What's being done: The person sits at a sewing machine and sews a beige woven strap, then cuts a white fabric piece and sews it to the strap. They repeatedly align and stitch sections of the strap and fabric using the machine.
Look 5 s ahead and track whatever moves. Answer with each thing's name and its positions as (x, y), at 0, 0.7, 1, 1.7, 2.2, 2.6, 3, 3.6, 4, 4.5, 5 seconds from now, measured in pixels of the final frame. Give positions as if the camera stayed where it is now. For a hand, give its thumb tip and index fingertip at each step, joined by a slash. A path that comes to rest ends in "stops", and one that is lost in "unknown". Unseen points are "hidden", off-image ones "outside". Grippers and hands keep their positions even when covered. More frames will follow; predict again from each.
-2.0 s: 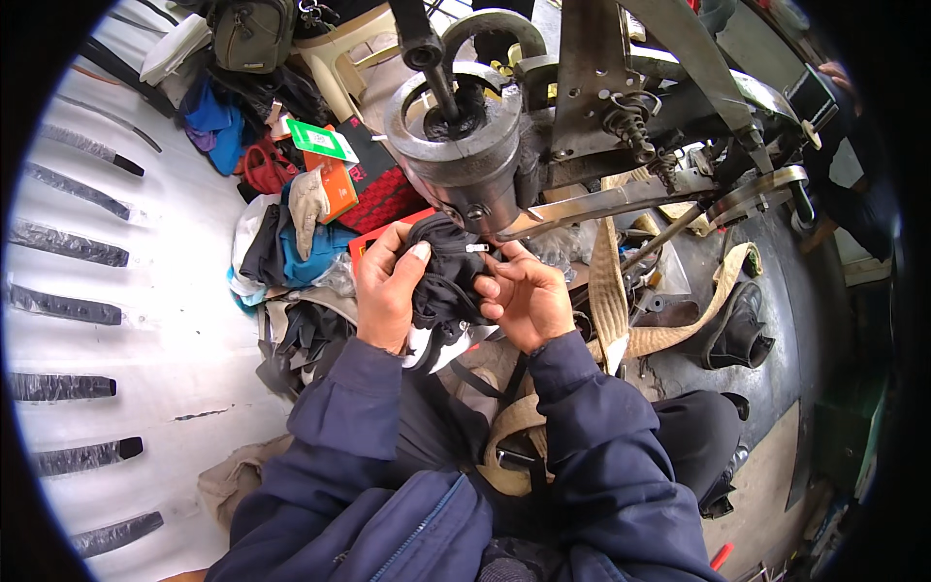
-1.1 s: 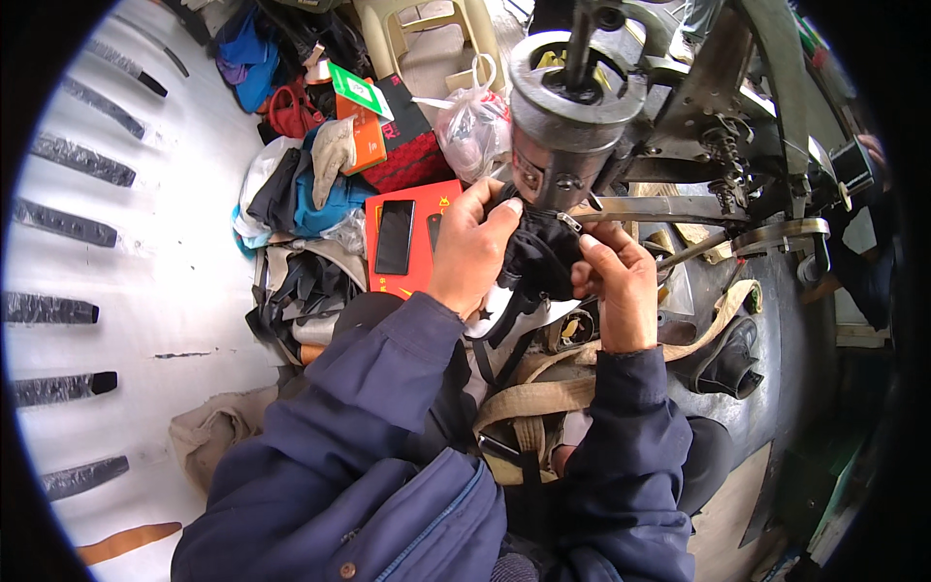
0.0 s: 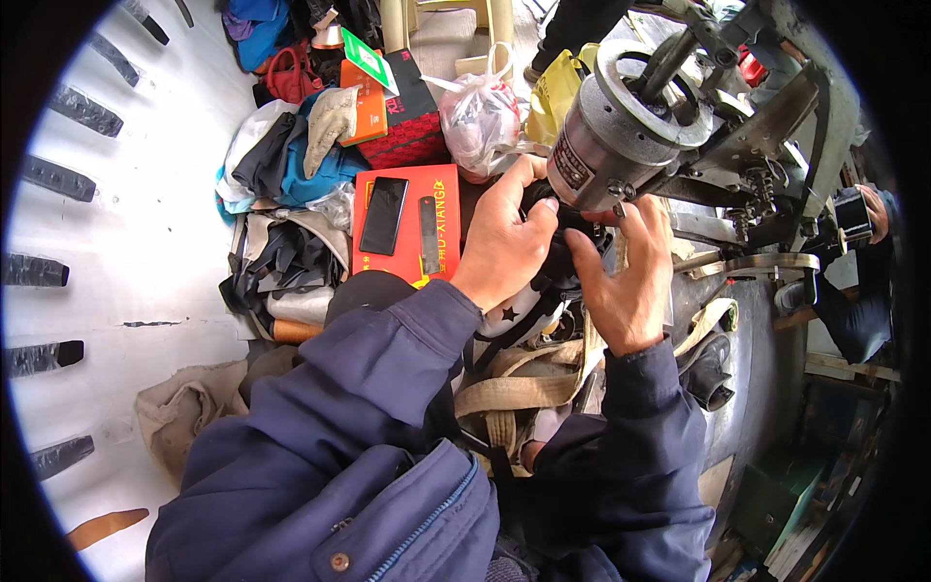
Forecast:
left hand: (553, 203)/(564, 184) (532, 197)/(533, 182) (538, 207)/(537, 184) (550, 214)/(548, 197) (555, 212)/(553, 195) (547, 205)/(558, 190) (553, 209)/(560, 189) (556, 211)/(550, 181) (559, 212)/(552, 175) (559, 218)/(559, 172) (552, 214)/(528, 158)
right hand: (581, 238)/(599, 215) (570, 218)/(587, 191) (570, 216)/(586, 194) (576, 214)/(595, 193) (590, 222)/(613, 209) (583, 211)/(602, 200) (598, 214)/(612, 193) (645, 207)/(657, 183) (620, 226)/(619, 206) (612, 256)/(603, 217) (658, 175)/(654, 144)

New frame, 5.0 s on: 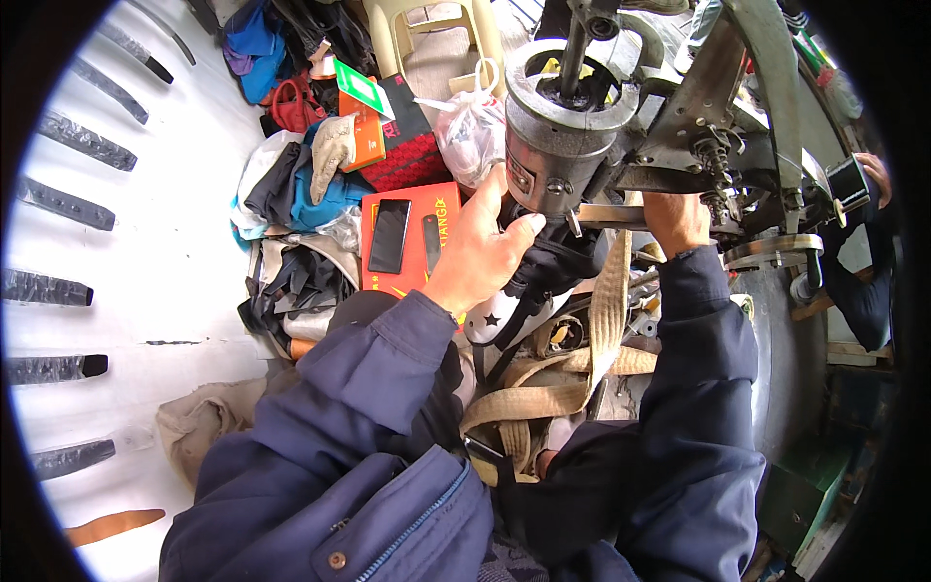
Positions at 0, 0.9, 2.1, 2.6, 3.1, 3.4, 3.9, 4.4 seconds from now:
black and white star-patterned bag: (541, 274) (541, 268) (539, 268) (533, 274) (527, 275) (522, 272) (523, 279) (531, 277)
left hand: (536, 221)/(512, 169) (539, 228)/(532, 176) (533, 228)/(537, 168) (523, 222)/(534, 183) (529, 217)/(527, 178) (531, 215)/(523, 179) (523, 224)/(532, 220) (529, 222)/(543, 209)
right hand: (645, 172)/(637, 141) (805, 260)/(806, 262) (812, 260)/(810, 263) (733, 280)/(739, 278) (599, 254)/(626, 241) (552, 228)/(586, 217) (555, 225)/(582, 214) (703, 263)/(709, 260)

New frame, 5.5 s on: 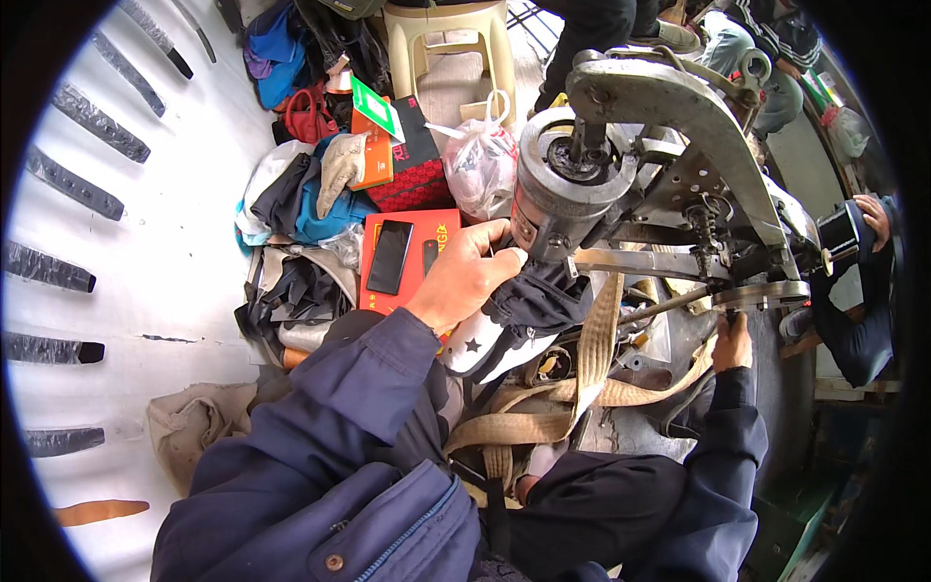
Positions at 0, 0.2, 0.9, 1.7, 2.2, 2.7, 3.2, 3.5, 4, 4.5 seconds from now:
left hand: (523, 256)/(538, 250) (523, 257)/(539, 250) (526, 256)/(538, 247) (516, 258)/(533, 244) (515, 257)/(531, 247) (516, 249)/(532, 238) (519, 250)/(533, 242) (516, 246)/(528, 242) (524, 241)/(536, 238) (529, 237)/(539, 234)
right hand: (724, 317)/(733, 315) (715, 319)/(730, 316) (657, 299)/(664, 291) (795, 305)/(799, 304) (780, 307)/(778, 306) (770, 307)/(765, 305) (771, 301)/(766, 297) (760, 310)/(763, 313) (793, 304)/(792, 306) (727, 316)/(727, 307)

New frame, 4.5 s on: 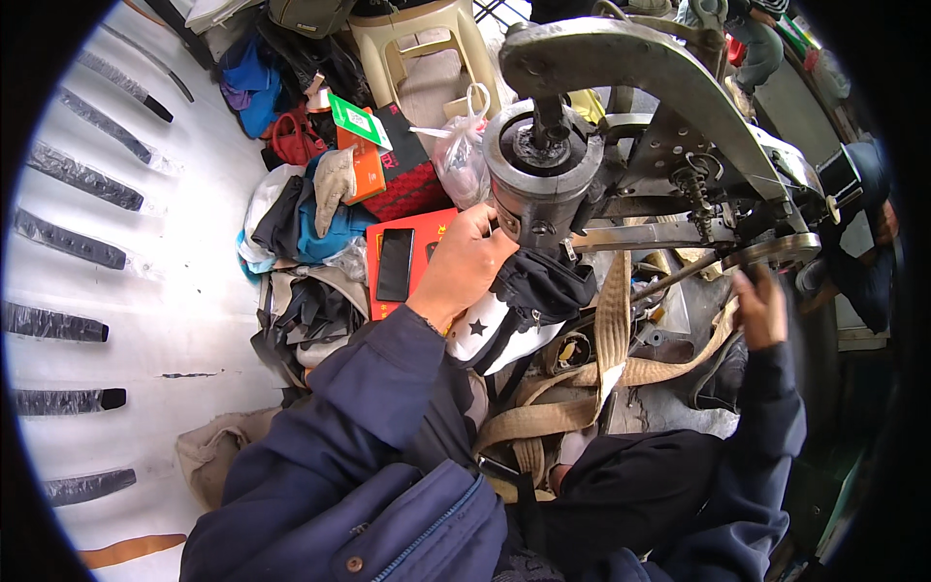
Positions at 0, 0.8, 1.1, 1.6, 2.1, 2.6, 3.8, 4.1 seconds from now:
black and white star-patterned bag: (524, 300) (537, 292) (541, 287) (537, 284) (531, 285) (531, 289) (535, 296) (534, 297)
sewing machine hand crank wheel: (771, 252) (768, 257) (742, 263) (742, 263) (773, 251) (777, 250) (784, 247) (776, 250)
left hand: (524, 226)/(534, 221) (538, 226)/(544, 226) (537, 224)/(539, 224) (541, 227)/(542, 230) (538, 222)/(540, 229) (535, 229)/(544, 233) (541, 235)/(550, 227) (540, 238)/(550, 225)
right hand: (740, 278)/(738, 268) (725, 297)/(736, 267) (593, 284)/(618, 233) (704, 304)/(702, 287) (764, 270)/(765, 285) (747, 277)/(746, 286) (811, 249)/(810, 260) (746, 275)/(747, 286)

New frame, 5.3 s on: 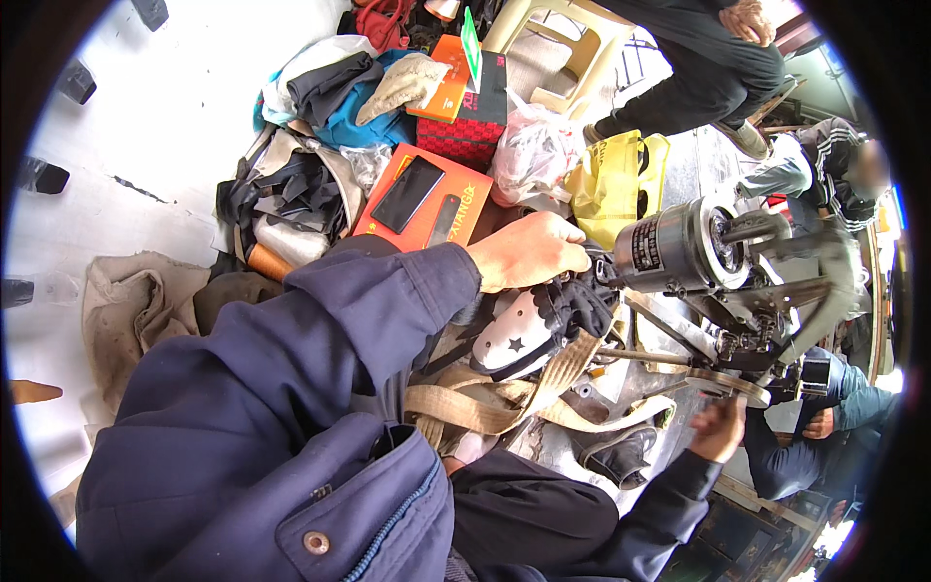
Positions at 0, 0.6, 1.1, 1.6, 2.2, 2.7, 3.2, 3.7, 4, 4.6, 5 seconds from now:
black and white star-patterned bag: (545, 317) (549, 324) (541, 316) (541, 311) (538, 306) (545, 310) (526, 310) (525, 307) (519, 307) stops
black-handled scissors: hidden hidden hidden hidden hidden hidden (586, 394) (532, 394) (542, 364) (550, 361) (551, 379)
left hand: (584, 266)/(582, 267) (585, 266)/(577, 276) (574, 262)/(576, 268) (569, 256)/(588, 252) (570, 260)/(581, 247) (530, 256)/(557, 245) (548, 275)/(572, 267) (554, 276)/(577, 260) (554, 275)/(579, 258) (554, 275)/(582, 258) (544, 266)/(575, 261)
right hand: (737, 400)/(719, 408) (708, 318)/(701, 312) (677, 322)/(685, 314) (695, 367)/(740, 308) (701, 380)/(725, 361) (546, 366)/(553, 368) (591, 385)/(594, 399) (560, 444)/(489, 421) (583, 387)/(504, 397) (588, 380)/(514, 392) (557, 409)/(514, 405)

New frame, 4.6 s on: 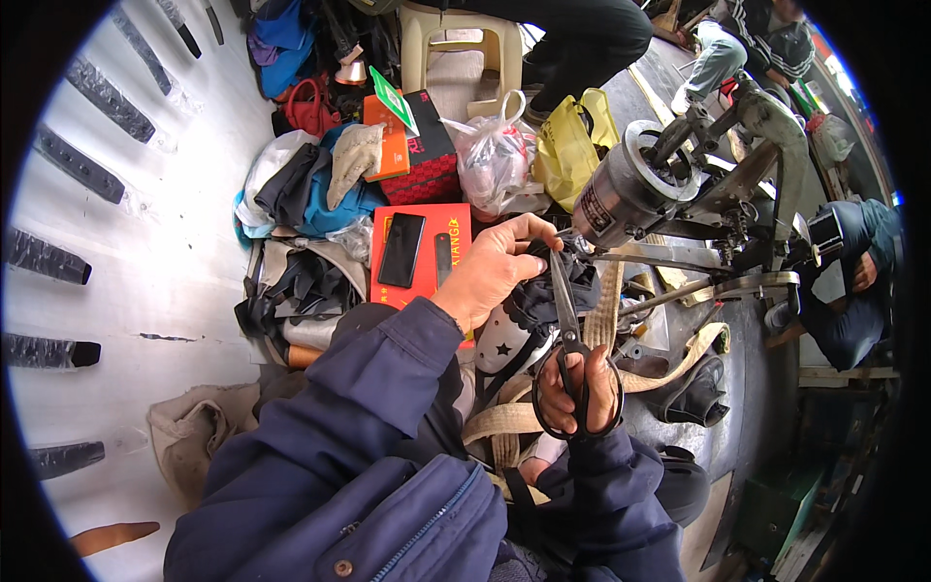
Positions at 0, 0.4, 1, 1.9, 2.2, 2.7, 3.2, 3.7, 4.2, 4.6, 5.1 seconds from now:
black and white star-patterned bag: (531, 308) (528, 306) (517, 304) (505, 11) outside outside (725, 11) stops
black-handled scissors: (572, 342) (581, 357) (585, 328) (600, 390) (624, 375) (621, 335) hidden hidden hidden hidden hidden
beige woven strap: (601, 335) (601, 335) (601, 335) (601, 335) (601, 335) (601, 335) (674, 343) (685, 374) (675, 390) (650, 393) (630, 353)
left hand: (545, 267)/(561, 240) (533, 263)/(558, 245) (513, 266)/(534, 256) outside outside outside (367, 61)/(366, 49) (611, 262)/(606, 270) (526, 378)/(537, 354) (486, 389)/(505, 359) (583, 285)/(582, 272)
right hand: (612, 343)/(553, 382) (595, 381)/(560, 393) (568, 357)/(601, 348) (583, 401)/(599, 408) (606, 387)/(613, 395) (613, 345)/(625, 349) (592, 323)/(591, 326) (515, 414)/(532, 413) (619, 305)/(589, 299) (591, 305)/(600, 289) (511, 361)/(521, 323)

